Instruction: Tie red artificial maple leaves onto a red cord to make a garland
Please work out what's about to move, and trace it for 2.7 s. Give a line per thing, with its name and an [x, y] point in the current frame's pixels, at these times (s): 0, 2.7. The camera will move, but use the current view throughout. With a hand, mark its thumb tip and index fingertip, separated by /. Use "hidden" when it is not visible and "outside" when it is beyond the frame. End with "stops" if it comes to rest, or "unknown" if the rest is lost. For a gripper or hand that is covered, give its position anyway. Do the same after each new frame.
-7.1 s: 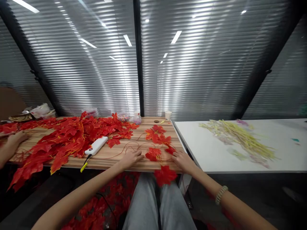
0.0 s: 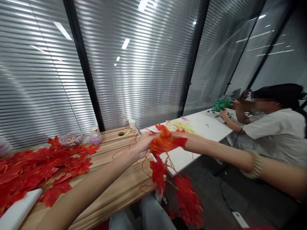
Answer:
red cord garland with maple leaves: [164, 150] [158, 152]
left hand: [165, 137]/[162, 137] [145, 135]/[146, 140]
right hand: [175, 141]/[165, 141] [147, 165]/[144, 141]

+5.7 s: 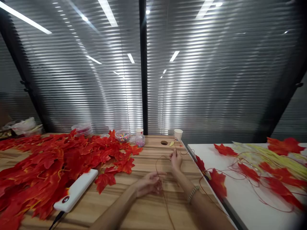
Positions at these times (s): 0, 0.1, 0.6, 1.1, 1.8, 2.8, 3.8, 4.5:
red cord garland with maple leaves: [235, 172] [237, 171] [232, 170] [227, 171] [224, 169] [217, 172] [223, 172] [222, 172]
red two-leaf maple sprig: [130, 158] [130, 158] [130, 158] [130, 158] [130, 158] [134, 162] [152, 172] [151, 173]
left hand: [159, 179]/[164, 174] [159, 178]/[163, 177] [143, 158]/[145, 156] [153, 167]/[155, 174] [158, 181]/[163, 188] [133, 162]/[132, 162] [153, 169]/[152, 168] [155, 173]/[155, 169]

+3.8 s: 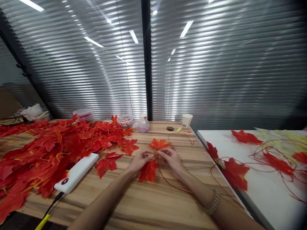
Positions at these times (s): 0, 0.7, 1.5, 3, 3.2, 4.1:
right hand: [159, 152]/[160, 151] [158, 153]/[159, 153] [157, 155]/[158, 155] [155, 156]/[153, 152] [155, 156]/[154, 151] [155, 158]/[152, 151]

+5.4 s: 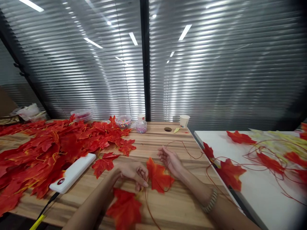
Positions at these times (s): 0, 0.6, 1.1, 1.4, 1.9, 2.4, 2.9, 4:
red two-leaf maple sprig: [143, 188] [141, 170] [148, 194] [149, 192] [142, 164] [141, 164] [140, 162] [140, 162]
left hand: [147, 185]/[145, 184] [146, 161]/[143, 162] [152, 187]/[150, 186] [150, 180]/[153, 177] [144, 152]/[145, 156] [142, 153]/[143, 156] [129, 148]/[131, 147] [126, 150]/[128, 146]

